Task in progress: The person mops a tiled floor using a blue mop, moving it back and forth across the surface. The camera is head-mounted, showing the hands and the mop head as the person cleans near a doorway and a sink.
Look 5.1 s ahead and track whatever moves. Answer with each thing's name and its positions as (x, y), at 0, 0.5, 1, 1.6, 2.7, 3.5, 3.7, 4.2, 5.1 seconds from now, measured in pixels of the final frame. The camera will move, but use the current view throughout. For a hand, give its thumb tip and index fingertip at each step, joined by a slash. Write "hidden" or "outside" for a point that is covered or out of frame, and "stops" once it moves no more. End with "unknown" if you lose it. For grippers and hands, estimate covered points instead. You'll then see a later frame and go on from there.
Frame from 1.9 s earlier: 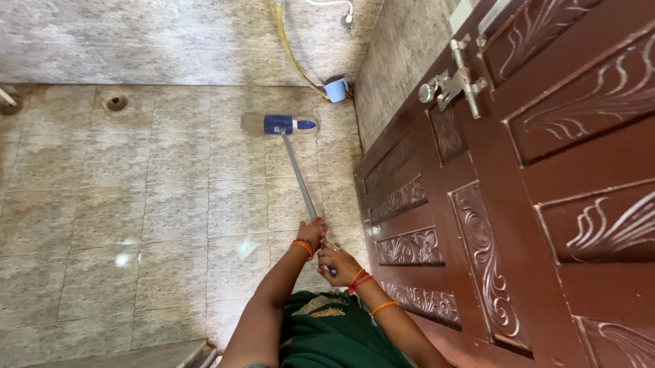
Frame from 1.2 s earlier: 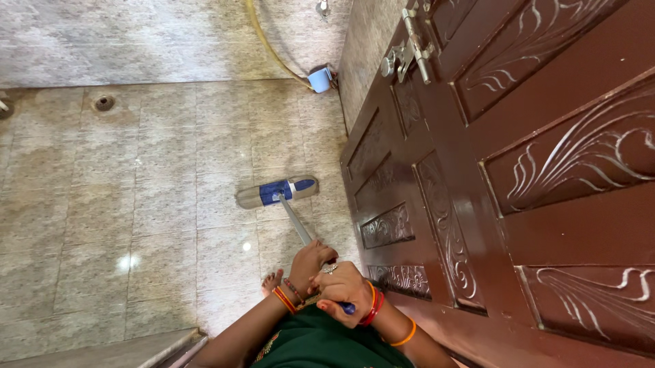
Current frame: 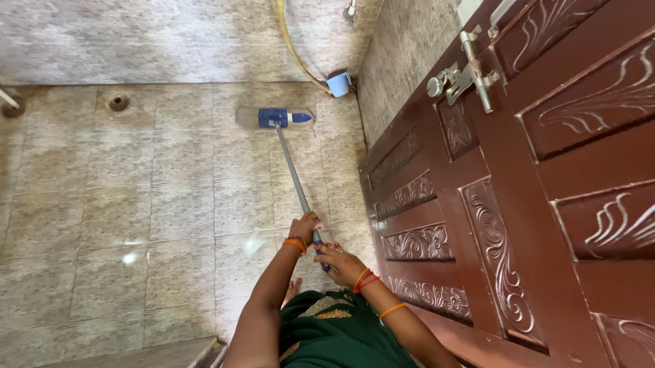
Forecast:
blue flat mop with grey handle: (278, 129) (301, 224) (297, 226) (254, 146) (294, 286) (238, 164) (235, 160) (259, 258) (242, 261)
left hand: (316, 231)/(323, 226) (364, 284)/(358, 276) (352, 283)/(351, 281) (304, 236)/(301, 229) (363, 322)/(361, 311) (311, 240)/(313, 229) (311, 244)/(313, 237) (349, 295)/(348, 291) (331, 281)/(325, 271)
right hand: (327, 267)/(316, 258) (367, 315)/(355, 304) (365, 336)/(351, 336) (298, 263)/(289, 265) outside (318, 266)/(306, 268) (320, 274)/(308, 277) outside/(349, 365) (315, 342)/(303, 335)

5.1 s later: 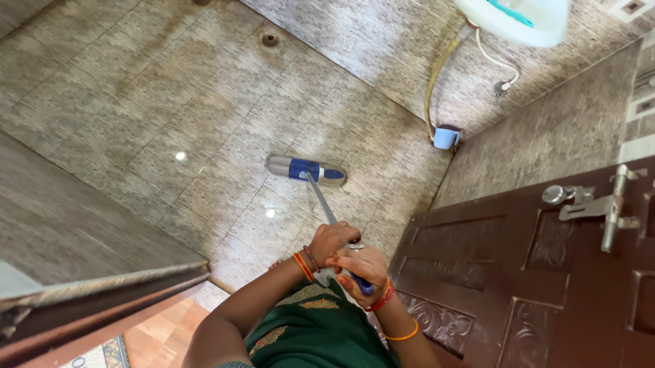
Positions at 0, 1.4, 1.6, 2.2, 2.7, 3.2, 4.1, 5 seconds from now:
blue flat mop with grey handle: (311, 180) (295, 241) (293, 239) (267, 128) (259, 106) (262, 205) (226, 121) (243, 198)
left hand: (355, 252)/(354, 241) (360, 317)/(360, 306) (364, 310)/(357, 303) (314, 215)/(311, 211) (293, 202)/(298, 199) (332, 270)/(334, 260) (288, 203)/(287, 206) (327, 256)/(325, 250)
right hand: (337, 274)/(331, 261) outside (361, 367)/(357, 361) (296, 235)/(295, 235) (284, 234)/(285, 232) (322, 329)/(337, 319) (275, 235)/(278, 234) (318, 307)/(326, 302)

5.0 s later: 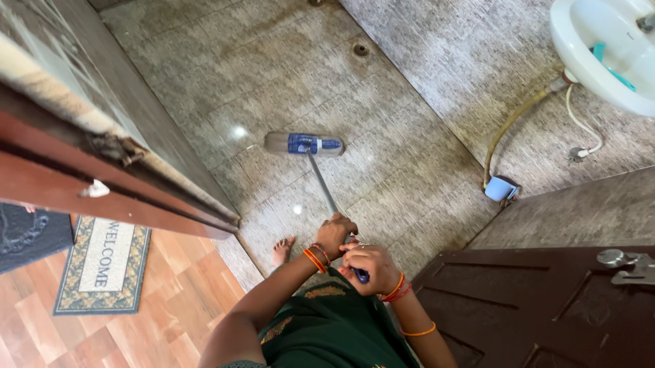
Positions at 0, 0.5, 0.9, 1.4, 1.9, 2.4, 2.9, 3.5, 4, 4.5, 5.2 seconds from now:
blue flat mop with grey handle: (310, 155) (310, 179) (293, 124) (290, 77) (307, 138) (340, 180) (335, 102) (340, 76) (359, 156) (388, 179) (416, 83)
left hand: (353, 241)/(353, 235) (368, 248)/(361, 248) (334, 208)/(331, 209) (314, 171)/(317, 171) (371, 236)/(366, 227) (391, 267)/(383, 264) (358, 189)/(348, 193) (349, 175)/(350, 166) (378, 272)/(389, 263) (395, 294)/(404, 288) (392, 169)/(395, 164)
right hand: (341, 269)/(349, 269) (365, 287)/(357, 283) (311, 228)/(310, 229) (299, 197)/(302, 194) (365, 240)/(367, 254) (388, 294)/(392, 307) (338, 193)/(336, 196) (333, 184)/(336, 190) (379, 280)/(376, 291) (425, 295)/(405, 296) (392, 166)/(396, 159)

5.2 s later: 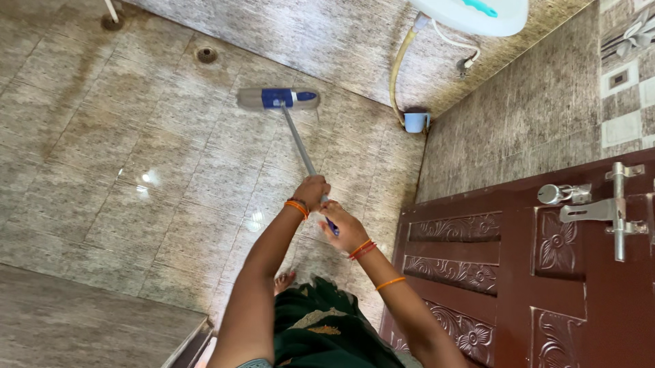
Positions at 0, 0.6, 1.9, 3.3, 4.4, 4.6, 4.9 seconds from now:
blue flat mop with grey handle: (283, 109) (299, 183) (288, 126) (373, 191) (376, 227) (383, 292) (387, 298)
left hand: (325, 203)/(324, 196) (356, 273)/(350, 267) (312, 226)/(316, 221) (393, 292)/(397, 281) (366, 339)/(360, 322) outside outside
right hand: (323, 225)/(322, 214) (379, 333)/(366, 319) (307, 261)/(307, 255) (403, 324)/(402, 321) (333, 315)/(314, 318) outside outside

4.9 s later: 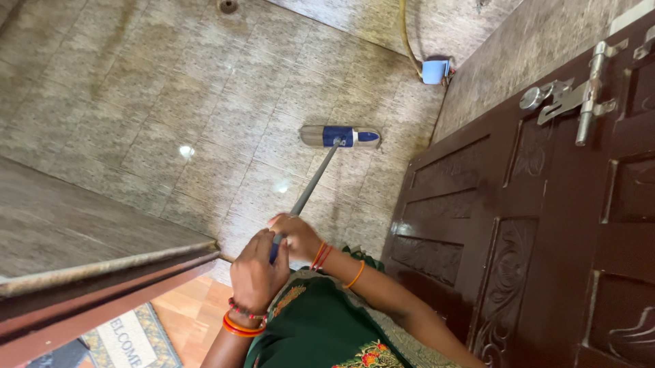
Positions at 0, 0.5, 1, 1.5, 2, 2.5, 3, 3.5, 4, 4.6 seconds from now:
blue flat mop with grey handle: (336, 147) (359, 94) (348, 139) (357, 151) (370, 113) (347, 171) (349, 190) (367, 136) (361, 126) (306, 184)
left hand: (282, 241)/(274, 233) (320, 204)/(320, 189) (269, 259)/(284, 225) (295, 275)/(300, 244) (326, 233)/(328, 216) (258, 292)/(275, 256) (328, 349)/(300, 358) (348, 277)/(331, 278) (334, 239)/(328, 239) (264, 327)/(251, 332)
right hand: (272, 246)/(271, 237) (318, 190)/(317, 178) (285, 234)/(284, 227) (289, 233)/(304, 237) (328, 216)/(327, 202) (263, 255)/(280, 254) (286, 285)/(304, 284) (319, 221)/(330, 226) (319, 228)/(315, 207) (255, 285)/(247, 272)

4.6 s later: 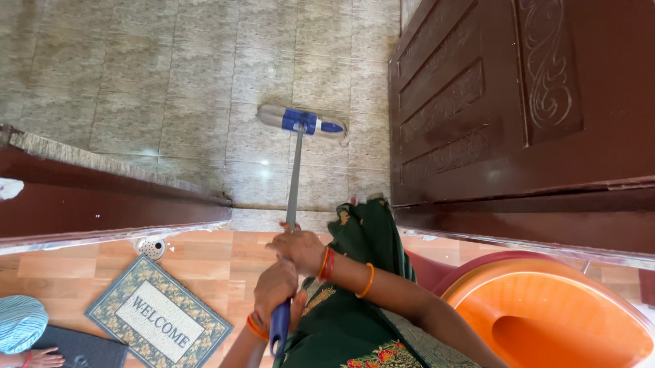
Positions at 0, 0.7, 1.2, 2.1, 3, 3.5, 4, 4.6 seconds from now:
blue flat mop with grey handle: (300, 133) (329, 116) (339, 135) (275, 84) (301, 283) (283, 128) (285, 126) (293, 281)
left hand: (305, 285)/(293, 295) (362, 249)/(349, 254) (359, 268)/(345, 279) (317, 194)/(311, 194) (357, 360)/(348, 365) (325, 227)/(317, 229) (334, 228)/(331, 228) outside/(390, 361)
right hand: (281, 257)/(268, 246) (323, 217)/(324, 217) (314, 234)/(303, 225) (297, 230)/(311, 202) outside (306, 269)/(297, 275) (318, 274)/(313, 279) outside

